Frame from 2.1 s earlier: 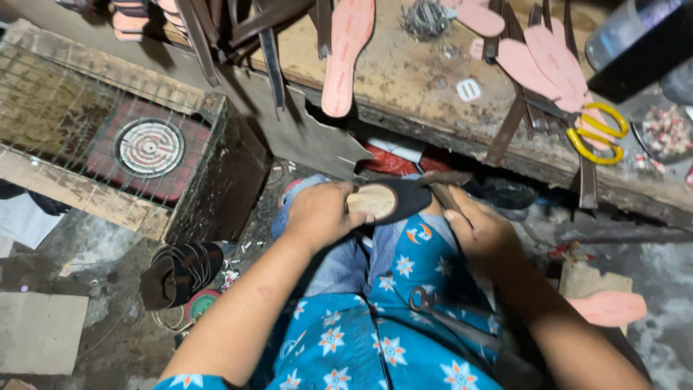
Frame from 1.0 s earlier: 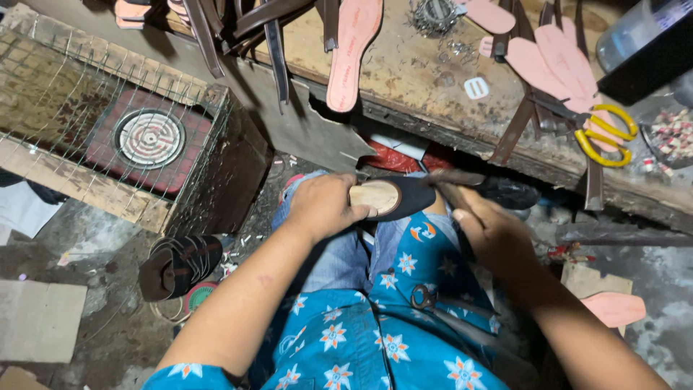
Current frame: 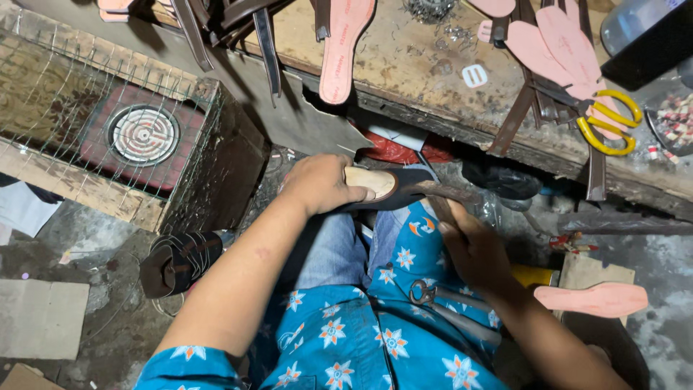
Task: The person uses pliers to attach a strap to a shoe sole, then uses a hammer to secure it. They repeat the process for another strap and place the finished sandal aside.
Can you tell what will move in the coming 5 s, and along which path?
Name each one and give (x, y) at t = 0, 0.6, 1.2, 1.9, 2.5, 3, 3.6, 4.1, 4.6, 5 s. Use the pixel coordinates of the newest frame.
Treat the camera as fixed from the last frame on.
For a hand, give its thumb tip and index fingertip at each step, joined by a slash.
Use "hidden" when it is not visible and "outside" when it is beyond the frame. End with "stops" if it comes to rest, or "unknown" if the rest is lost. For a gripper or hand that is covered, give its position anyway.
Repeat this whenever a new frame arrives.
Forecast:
black shoe on wooden last: (370, 187) (366, 186) (372, 192) (368, 202) (369, 198) (370, 183) (375, 221) stops
wooden-handled cobbler's hammer: (448, 217) (444, 222) (472, 190) (441, 197) (445, 225) (431, 233) (443, 220) (496, 207) (485, 216) (502, 218)
left hand: (366, 198)/(347, 174) (366, 191)/(350, 172) (366, 208)/(349, 183) (369, 222)/(354, 190) (364, 212)/(346, 193) (375, 153)/(342, 167) (367, 261)/(358, 196) (365, 267)/(363, 206) (364, 265)/(364, 208) (357, 238)/(363, 210)
right hand: (445, 227)/(444, 201) (438, 228)/(438, 233) (467, 204)/(470, 180) (435, 211)/(440, 175) (439, 233)/(442, 203) (420, 236)/(426, 212) (431, 236)/(439, 209) (490, 227)/(500, 190) (488, 225)/(476, 212) (496, 231)/(500, 208)

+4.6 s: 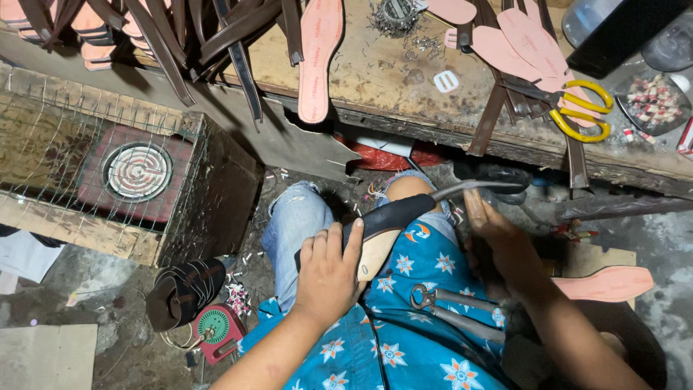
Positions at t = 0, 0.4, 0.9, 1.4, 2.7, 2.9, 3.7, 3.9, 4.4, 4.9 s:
black shoe on wooden last: (370, 232) (370, 228) (355, 203) (341, 193) (241, 216) (248, 218) (263, 211) (280, 205) stops
wooden-handled cobbler's hammer: (476, 214) (494, 215) (448, 234) (505, 156) (506, 100) stops
metal pincers with gray handles: (452, 309) (452, 309) (452, 309) (452, 309) (490, 265) (431, 220) (484, 254) (425, 215) (339, 204) (318, 192)
left hand: (364, 277)/(357, 220) (353, 251)/(356, 221) (337, 190)/(325, 189) (307, 186)/(326, 189) (170, 185)/(199, 152) (196, 173)/(224, 159) (212, 154)/(248, 149) (227, 144)/(271, 144) (226, 153)/(272, 149) (233, 149)/(269, 143)
right hand: (481, 222)/(469, 211) (491, 228)/(492, 205) (441, 241)/(443, 212) (497, 171)/(509, 142) (484, 264)/(494, 248) (446, 234)/(441, 221) (498, 271)/(493, 244) (429, 248)/(427, 235) (345, 228)/(342, 205) (326, 206)/(325, 188)

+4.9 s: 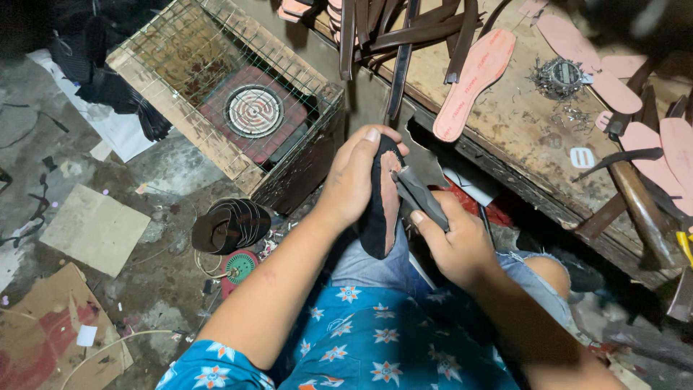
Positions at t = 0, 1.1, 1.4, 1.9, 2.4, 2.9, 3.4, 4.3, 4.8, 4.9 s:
black shoe on wooden last: (381, 197) (386, 201) (390, 204) (351, 197) (347, 249) (357, 238) (360, 251) (372, 245) stops
metal pincers with gray handles: (421, 202) (438, 174) (446, 182) (536, 123) stops
brown-edged black strap: (465, 37) (465, 37) (465, 37) (465, 37) (465, 37) (465, 37) (465, 37) (383, 156) (381, 188) (369, 198)
left hand: (372, 132)/(399, 140) (377, 138)/(400, 146) (387, 148)/(403, 150) (339, 156)/(339, 147) (304, 161)/(339, 161) (364, 185)/(366, 183) (372, 202)/(375, 189) (377, 190)/(368, 156) (367, 179)/(377, 199) (342, 179)/(349, 194)
right hand: (417, 216)/(421, 200) (403, 183)/(416, 169) (413, 181)/(425, 171) (513, 128)/(545, 121) (492, 155)/(501, 148) (351, 266)/(369, 218) (427, 127)/(440, 101) (406, 225)/(405, 216) (409, 232)/(409, 244) (415, 248)/(420, 262)

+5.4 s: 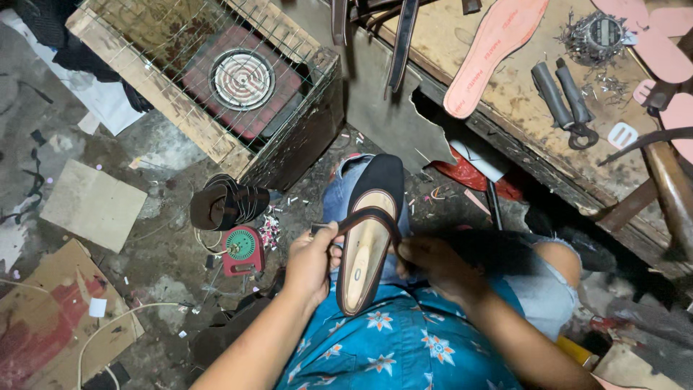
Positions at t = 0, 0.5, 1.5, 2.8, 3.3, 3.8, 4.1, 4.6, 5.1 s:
black shoe on wooden last: (369, 235) (369, 235) (369, 235) (369, 235) (369, 235) (369, 235) (369, 235) (402, 227) (421, 240)
brown-edged black strap: (367, 213) (320, 197) (238, 106) (182, 123) (247, 183) (347, 195) (367, 214) (397, 252) (412, 264)
left hand: (333, 225)/(337, 235) (326, 200)/(338, 197) (215, 99)/(226, 96) (164, 124)/(185, 106) (245, 186)/(239, 178) (310, 184)/(323, 188) (329, 218)/(339, 228) (356, 234)/(370, 226) (371, 237)/(392, 242)
right hand: (403, 247)/(393, 256) (403, 251)/(389, 241) (507, 245)/(516, 235) (507, 250)/(515, 241) (385, 248)/(385, 210) (420, 214)/(412, 235) (404, 240)/(401, 249) (438, 255)/(420, 257) (441, 266)/(428, 258)

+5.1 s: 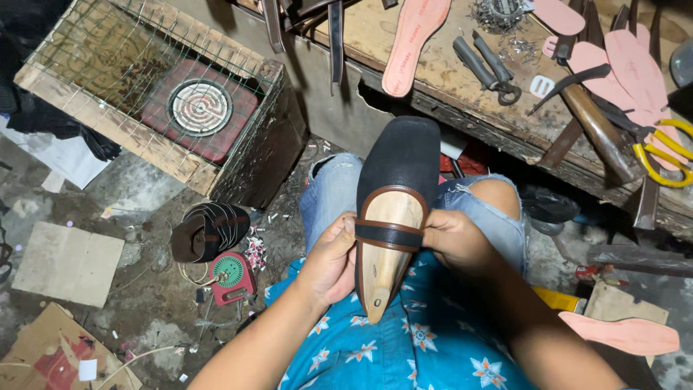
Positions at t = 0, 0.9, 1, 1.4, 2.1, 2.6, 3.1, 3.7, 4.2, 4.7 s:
black shoe on wooden last: (394, 214) (413, 198) (412, 202) (413, 202) (410, 201) (413, 198) (415, 199) stops
brown-edged black strap: (389, 235) (399, 182) (402, 186) (399, 189) (401, 190) (401, 193) (400, 200) (400, 202) (399, 201) (405, 201)
left hand: (347, 221)/(369, 223) (403, 233)/(400, 167) (404, 235)/(400, 170) (399, 233)/(398, 175) (399, 231)/(396, 187) (405, 230)/(399, 199) (399, 221)/(395, 214) (398, 223)/(388, 195) (397, 226)/(393, 189) (394, 221)/(390, 186)
right hand: (419, 236)/(407, 233) (430, 223)/(426, 217) (431, 198)/(427, 187) (413, 190)/(408, 183) (424, 201)/(411, 189) (423, 211)/(410, 199) (425, 209)/(409, 198) (410, 228)/(407, 203) (413, 221)/(413, 204) (589, 140)/(615, 125)

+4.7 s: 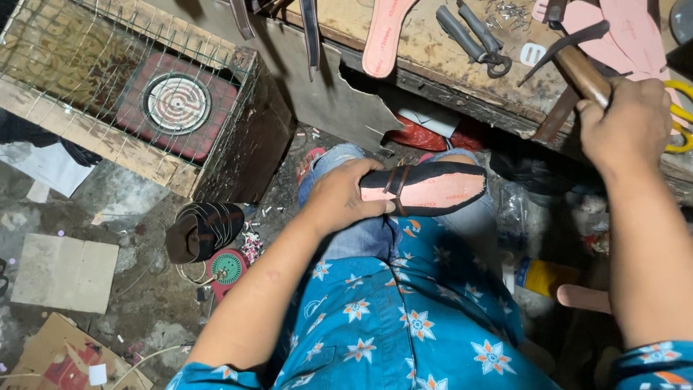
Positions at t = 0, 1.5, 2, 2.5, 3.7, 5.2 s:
black shoe on wooden last: (409, 188) (405, 185) (413, 175) (395, 184) (409, 182) outside
wooden-handled cobbler's hammer: (591, 85) (485, 185) (584, 94) stops
brown-edged black strap: (397, 187) (395, 186) (405, 187) (394, 194) (434, 192) outside
left hand: (387, 209)/(380, 173) (385, 178)/(376, 166) (396, 204)/(406, 160) (379, 206)/(405, 188) (324, 158)/(351, 100) (333, 150)/(316, 149)
right hand: (585, 108)/(612, 90) (479, 211)/(494, 171) (569, 123)/(602, 98) (452, 197)/(455, 160) (464, 218)/(456, 188) outside

